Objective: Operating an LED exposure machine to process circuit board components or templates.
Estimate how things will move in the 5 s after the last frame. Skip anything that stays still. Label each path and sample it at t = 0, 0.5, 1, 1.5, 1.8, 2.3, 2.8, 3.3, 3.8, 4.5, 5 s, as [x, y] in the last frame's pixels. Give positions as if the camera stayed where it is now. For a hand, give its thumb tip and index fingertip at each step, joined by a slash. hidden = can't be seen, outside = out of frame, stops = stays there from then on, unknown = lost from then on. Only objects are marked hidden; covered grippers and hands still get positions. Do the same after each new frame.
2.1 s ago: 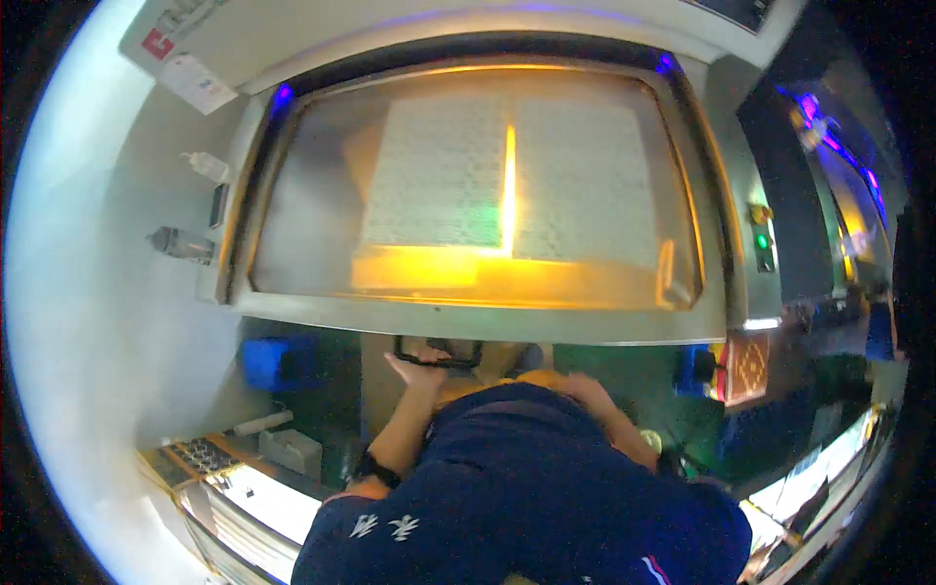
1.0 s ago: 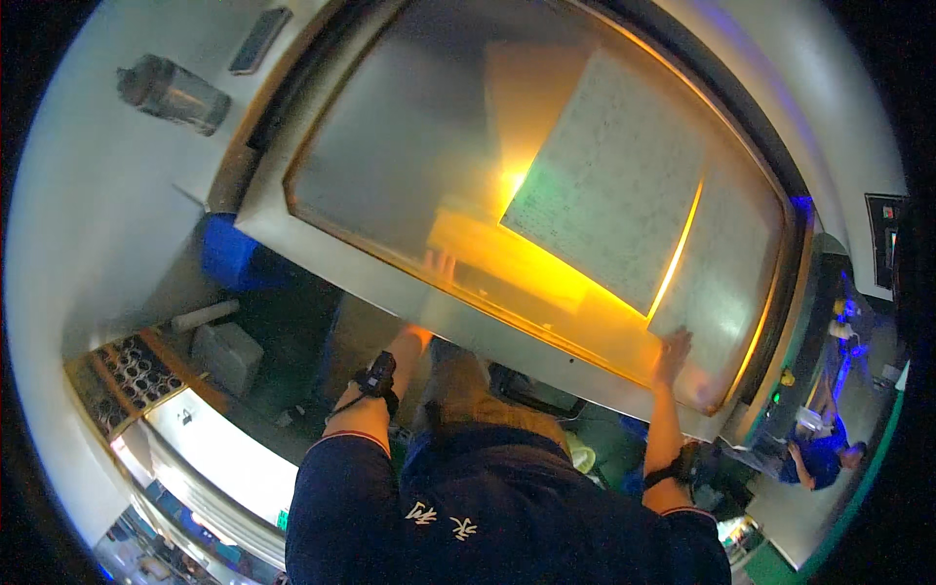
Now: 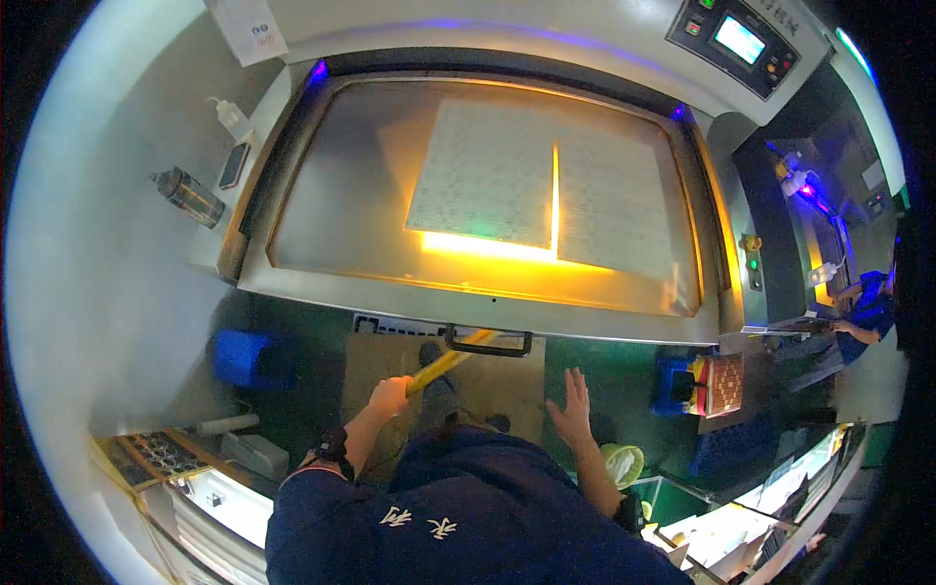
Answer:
yellow squeegee with blue edge: [446, 361] [507, 329] [484, 175] [490, 180] [515, 191] [540, 155] [616, 282] [626, 142] [649, 247] [584, 123] [615, 243]
left hand: [406, 390]/[411, 374] [429, 325]/[457, 305] [430, 182]/[446, 166] [413, 217]/[435, 196] [441, 229]/[461, 207] [482, 164]/[498, 141] [505, 329]/[528, 302] [588, 138]/[602, 123] [572, 277]/[584, 259] [545, 120]/[557, 101] [536, 270]/[550, 248]
right hand: [547, 401]/[570, 367] [567, 352]/[557, 325] [543, 198]/[524, 180] [536, 227]/[521, 207] [557, 242]/[546, 223] [583, 177]/[571, 157] [628, 332]/[615, 310] [666, 167]/[654, 144] [671, 301]/[653, 283] [625, 140]/[612, 115] [634, 282]/[622, 265]

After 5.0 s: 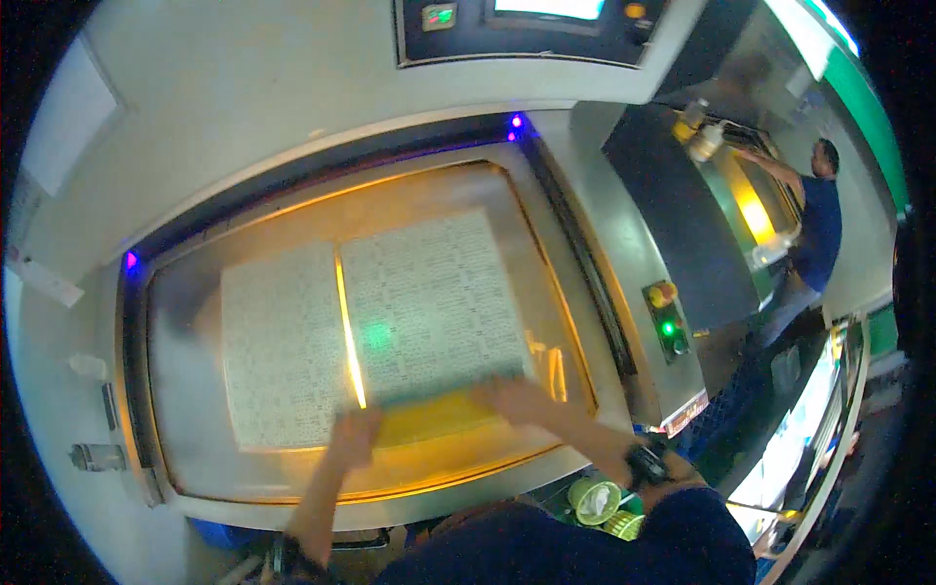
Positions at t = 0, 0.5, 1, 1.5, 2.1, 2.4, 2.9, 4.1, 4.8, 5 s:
yellow squeegee with blue edge: [431, 414] [456, 486] [344, 575] outside [385, 438] [378, 447] [372, 440] [372, 440] [372, 440] hidden
exposure drawer with hinged clear lid and left-offset handle: [373, 336] [373, 336] [373, 336] [373, 336] [373, 336] [373, 336] [354, 336] [347, 177] hidden hidden
exposure drawer with hinged clear lid and right-offset handle: hidden hidden hidden hidden hidden hidden hidden [266, 187] [247, 345] [230, 391]
left hand: [374, 441]/[380, 410] [388, 524]/[391, 489] outside outside [358, 503]/[356, 490] [367, 498]/[364, 487] [328, 531]/[318, 519] [323, 564]/[320, 560] [259, 549]/[256, 540] [243, 528]/[245, 515]
right hand: [495, 411]/[474, 396] [613, 386]/[638, 351] [647, 355]/[684, 329] [651, 350]/[684, 324] [472, 557]/[471, 531] [486, 562]/[492, 536] [459, 478]/[459, 454] [308, 305]/[302, 271] [349, 463]/[360, 449] [345, 525]/[364, 513]

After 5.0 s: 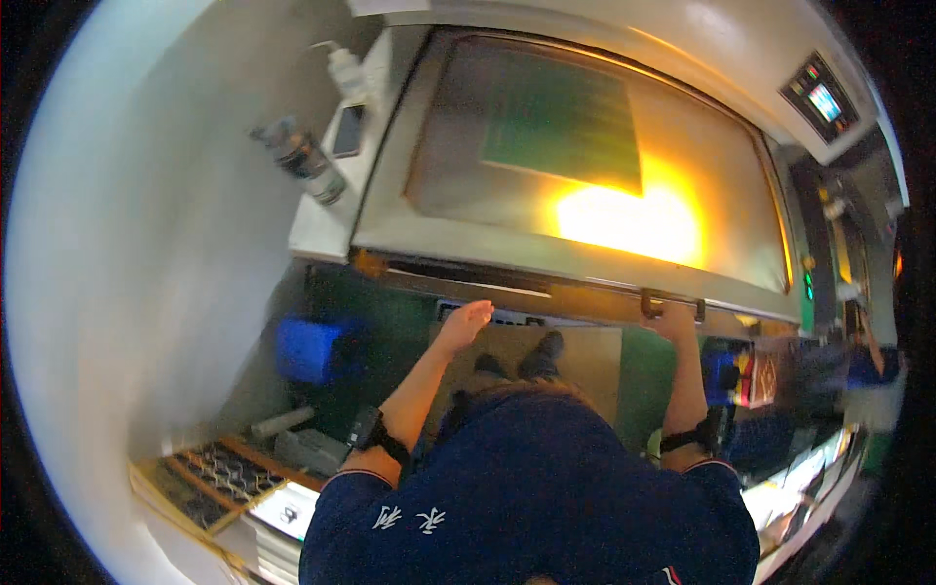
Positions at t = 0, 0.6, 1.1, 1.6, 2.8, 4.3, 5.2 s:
exposure drawer with hinged clear lid and right-offset handle: [592, 168] [681, 153] [586, 77] stops
green slotted circuit panel: [566, 121] [566, 121] [581, 168] [574, 167] [475, 565] hidden hidden
green slotted circuit panel: outside outside outside outside outside [565, 167] [587, 146]
left hand: [489, 316]/[489, 304] [533, 193]/[550, 121] [540, 225]/[531, 178] [478, 228]/[479, 202] outside [547, 230]/[550, 234] [547, 174]/[554, 145]
right hand: [645, 320]/[661, 313] [615, 288]/[621, 252] [643, 205]/[660, 209] [624, 236]/[637, 258] [451, 525]/[447, 515] [553, 432]/[546, 429] [555, 382]/[553, 380]

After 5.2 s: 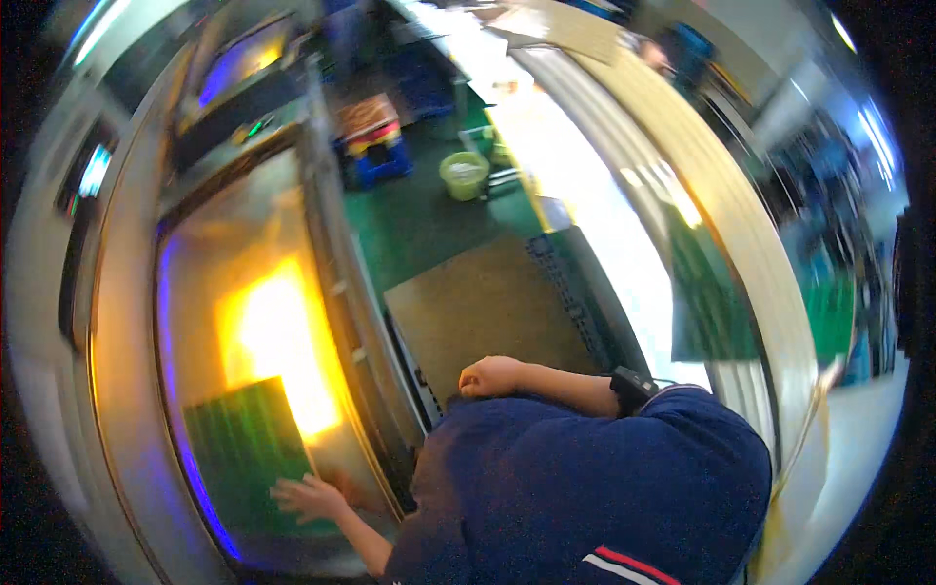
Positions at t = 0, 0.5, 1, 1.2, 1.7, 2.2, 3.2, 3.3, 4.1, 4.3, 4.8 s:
yellow squeegee with blue edge: hidden [364, 314] [364, 314] [364, 314] hidden hidden hidden hidden [362, 337] [362, 337] [456, 249]
exposure drawer with hinged clear lid and right-offset handle: [129, 336] [121, 263] [187, 227] [187, 227] [187, 227] [187, 227] [203, 301] [213, 312] [294, 389] [295, 384] [320, 373]
green slotted circuit panel: [256, 456] [376, 472] [298, 447] [281, 433] [249, 450] [250, 447] [253, 455] stops
green slotted circuit panel: hidden [782, 285] [782, 285] [772, 289] [586, 216] [243, 269] [225, 313] stops
left hand: [298, 468]/[270, 473] [63, 305]/[43, 299] [335, 379]/[303, 364] [354, 380]/[321, 366] [341, 387]/[306, 389] [336, 400]/[304, 410] [259, 325]/[232, 319] [283, 321]/[263, 321] [410, 312]/[413, 334] [385, 319]/[382, 333] [318, 363]/[286, 375]
right hand: [466, 389]/[465, 386] [615, 350]/[612, 312] [715, 401]/[708, 371] [751, 408]/[741, 379] [542, 283]/[538, 256] [329, 257]/[318, 260] [274, 267]/[259, 265] [287, 264]/[272, 264] [372, 287]/[365, 285] [382, 288]/[378, 287] [488, 246]/[485, 244]

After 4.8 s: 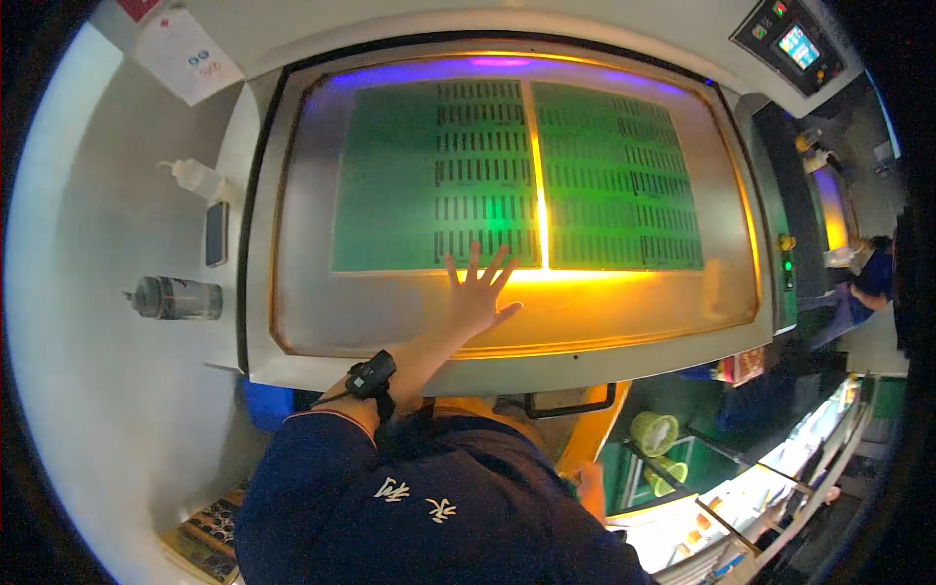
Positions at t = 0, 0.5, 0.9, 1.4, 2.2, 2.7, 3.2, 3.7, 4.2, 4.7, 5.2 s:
yellow squeegee with blue edge: [592, 431] [695, 390] [481, 340] [408, 184] [394, 196] [475, 122] [497, 106] [633, 321] [615, 85] [616, 316] [633, 307]
left hand: [530, 307]/[526, 260] [524, 291]/[512, 247] [416, 378]/[424, 331] [338, 195]/[364, 171] [328, 216]/[344, 180] [406, 130]/[427, 104] [427, 110]/[445, 88] [597, 316]/[612, 279] [567, 81]/[582, 66] [584, 338]/[601, 301] [592, 335]/[608, 296]
right hand: [582, 470]/[585, 466] [666, 455]/[670, 445] [570, 362]/[550, 340] [487, 183]/[462, 162] [472, 197]/[445, 169] [545, 129]/[520, 108] [557, 113]/[537, 93] [706, 307]/[690, 288] [674, 123]/[654, 97] [731, 298]/[728, 275] [756, 279]/[769, 274]

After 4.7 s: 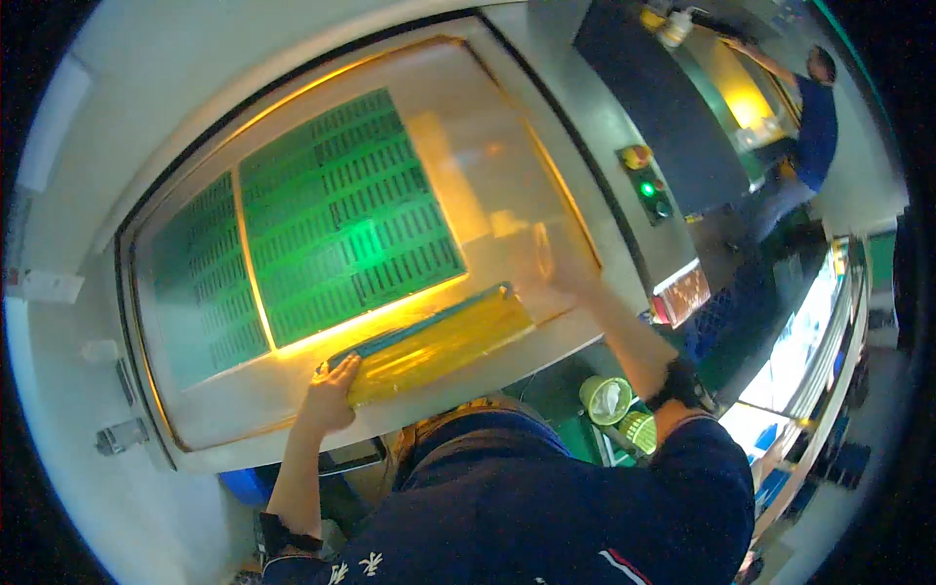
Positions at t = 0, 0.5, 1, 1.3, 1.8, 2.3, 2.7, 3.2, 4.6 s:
yellow squeegee with blue edge: [431, 347] [431, 344] [312, 239] [293, 127] [305, 159] [340, 306] [371, 342] [409, 343] hidden
exposure drawer with hinged clear lid and left-offset handle: hidden hidden hidden hidden hidden hidden hidden [310, 212] [259, 277]
left hand: [349, 403]/[359, 360] [360, 397]/[366, 352] [261, 278]/[266, 242] [247, 164]/[249, 141] [253, 200]/[261, 167] [286, 347]/[294, 307] [340, 396]/[319, 357] [363, 490]/[334, 466] [169, 497]/[169, 420]
right hand: [542, 299]/[529, 269] [611, 240]/[636, 223] [385, 223]/[353, 207] [348, 105]/[317, 98] [365, 144]/[335, 129] [422, 313]/[382, 287] [455, 327]/[416, 313] [459, 338]/[443, 318] [364, 401]/[388, 384]

